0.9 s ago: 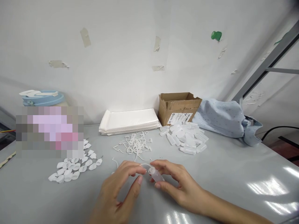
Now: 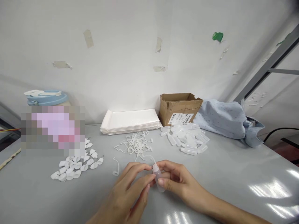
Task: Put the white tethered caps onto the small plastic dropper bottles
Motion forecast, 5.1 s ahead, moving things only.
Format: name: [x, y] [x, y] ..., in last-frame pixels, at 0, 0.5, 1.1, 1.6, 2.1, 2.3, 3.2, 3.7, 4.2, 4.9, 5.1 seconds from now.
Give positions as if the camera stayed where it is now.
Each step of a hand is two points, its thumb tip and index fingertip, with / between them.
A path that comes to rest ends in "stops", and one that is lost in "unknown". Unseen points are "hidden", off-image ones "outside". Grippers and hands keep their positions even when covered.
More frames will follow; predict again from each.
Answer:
translucent dropper bottle: [159, 180] [156, 188] [153, 196] [148, 216] [145, 207] [145, 205] [82, 218] [63, 196] [59, 193] stops
white tethered cap: [151, 159] [153, 160] [151, 168] [146, 178] [144, 174] [144, 173] [95, 176] [74, 170] stops
pile of white nozzle tips: [78, 164] [78, 164] [78, 164] [78, 164] [91, 151] [95, 147] [92, 144] stops
left hand: [143, 184]/[159, 177] [150, 191]/[155, 172] [150, 199]/[159, 177] [99, 195]/[92, 166] unknown
right hand: [157, 181]/[149, 171] [159, 184]/[148, 181] [157, 196]/[145, 185] [150, 220]/[141, 198] [148, 204]/[140, 191] [147, 201]/[140, 189] [81, 222]/[78, 205] [99, 213]/[98, 186] [171, 147]/[166, 138] [163, 152]/[160, 147] [162, 154]/[159, 150]

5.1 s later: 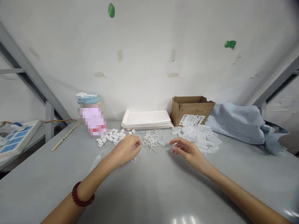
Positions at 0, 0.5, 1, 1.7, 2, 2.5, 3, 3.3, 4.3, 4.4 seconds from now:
translucent dropper bottle: hidden hidden [183, 136] [162, 160] [162, 164] [163, 163] [164, 164] [163, 165] [164, 168] [162, 167]
white tethered cap: [135, 157] [135, 159] [146, 156] [155, 155] [156, 155] [157, 154] [158, 151] stops
left hand: [139, 146]/[139, 149] [137, 160]/[136, 161] [151, 155]/[149, 158] [155, 157]/[156, 158] [154, 158]/[156, 158] [156, 160]/[162, 162] [157, 163]/[166, 162] [155, 163]/[167, 162] [161, 172]/[165, 156] [158, 170]/[163, 157]
right hand: [173, 146]/[170, 144] [190, 135]/[185, 133] [182, 140]/[179, 138] [163, 167]/[161, 156] [163, 170]/[159, 160] [163, 169]/[159, 159] [165, 168]/[158, 153] [164, 167]/[158, 157] [169, 168]/[159, 161] [166, 167]/[159, 160]

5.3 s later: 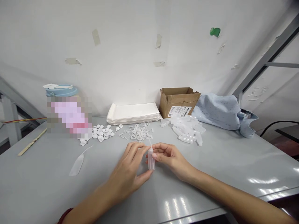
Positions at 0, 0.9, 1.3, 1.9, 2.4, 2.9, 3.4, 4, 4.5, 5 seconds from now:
translucent dropper bottle: [151, 160] [133, 162] [89, 162] [81, 163] [79, 163] [76, 165] [79, 164] [82, 163] stops
white tethered cap: [150, 143] [133, 147] [93, 148] [88, 149] [88, 149] [87, 149] [89, 149] stops
white tethered cap: hidden hidden hidden hidden hidden hidden hidden hidden [122, 138] [122, 130]
left hand: [148, 166]/[153, 150] [131, 169]/[135, 154] [90, 170]/[93, 154] [80, 171]/[87, 155] [79, 171]/[87, 155] [76, 172]/[86, 155] [111, 150]/[116, 143] [136, 146]/[138, 145] [130, 138]/[129, 138] [122, 128]/[119, 128]
right hand: [152, 155]/[149, 151] [150, 156]/[149, 156] [154, 152]/[152, 152] [154, 151]/[152, 153] [154, 149]/[153, 151] [155, 148]/[154, 151] [167, 130]/[166, 131] [173, 129]/[165, 125] [176, 129]/[165, 126] [176, 131]/[163, 126]

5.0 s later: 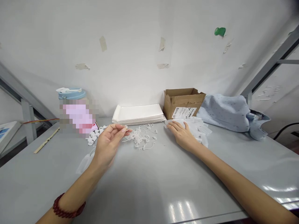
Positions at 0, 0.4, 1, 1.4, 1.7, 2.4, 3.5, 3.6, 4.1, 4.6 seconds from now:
translucent dropper bottle: hidden hidden [168, 132] [169, 134] [170, 136] [167, 138] [156, 152] [156, 153] [157, 156] [158, 155]
white tethered cap: [127, 131] hidden hidden hidden hidden [141, 144] [149, 150] [150, 150] [152, 142] [155, 139]
left hand: [127, 129]/[124, 129] [136, 141]/[138, 139] [141, 141]/[146, 142] [141, 143]/[147, 140] [141, 146]/[146, 143] [140, 145]/[141, 146] [150, 147]/[149, 149] [150, 147]/[152, 149] [151, 152]/[156, 148] [151, 157]/[159, 147]
right hand: [181, 132]/[167, 127] [181, 133]/[168, 128] [174, 132]/[166, 131] [169, 135]/[164, 131] [170, 136]/[164, 133] [167, 140]/[165, 136] [155, 156]/[157, 151] [155, 157]/[155, 148] [156, 158]/[154, 151] [157, 153]/[156, 148]

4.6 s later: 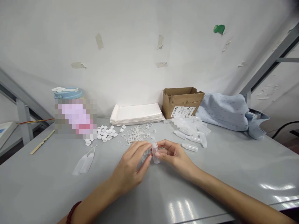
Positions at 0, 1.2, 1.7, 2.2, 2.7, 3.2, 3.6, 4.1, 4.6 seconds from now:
translucent dropper bottle: [156, 155] [94, 162] stops
white tethered cap: [152, 139] [94, 149] [96, 149] [96, 149] [97, 149] stops
translucent dropper bottle: [190, 147] [190, 147] [190, 147] [190, 147] [190, 147] [190, 147] [189, 154] [159, 165] [159, 163]
white tethered cap: hidden [146, 151] [146, 151] [146, 151] [146, 151] [145, 154] [150, 146] [155, 147] [153, 148]
left hand: [149, 157]/[156, 147] [94, 169]/[96, 157] [86, 171]/[96, 157] [84, 171]/[92, 161] [94, 169]/[101, 147] [137, 153]/[146, 154] [145, 149]/[148, 151] [153, 156]/[156, 157] [151, 158]/[159, 158]
right hand: [155, 154]/[154, 149] [156, 150]/[155, 149] [156, 150]/[156, 150] [157, 149]/[157, 150] [162, 151]/[160, 138] [186, 163]/[175, 143] [181, 155]/[179, 146] [154, 165]/[156, 152] [155, 164]/[155, 153]

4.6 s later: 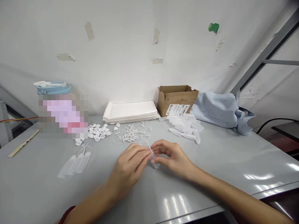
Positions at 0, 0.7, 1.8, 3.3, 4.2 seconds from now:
translucent dropper bottle: [155, 161] [155, 159] [156, 158] [87, 161] [88, 161]
white tethered cap: [149, 146] [149, 144] [150, 142] [94, 146] [94, 148]
left hand: [147, 156]/[154, 156] [147, 158]/[154, 155] [152, 162]/[154, 149] [87, 168]/[96, 153] [92, 166]/[100, 148]
right hand: [150, 162]/[151, 151] [152, 156]/[151, 149] [154, 149]/[148, 151] [154, 144]/[153, 141] [159, 137]/[158, 134]

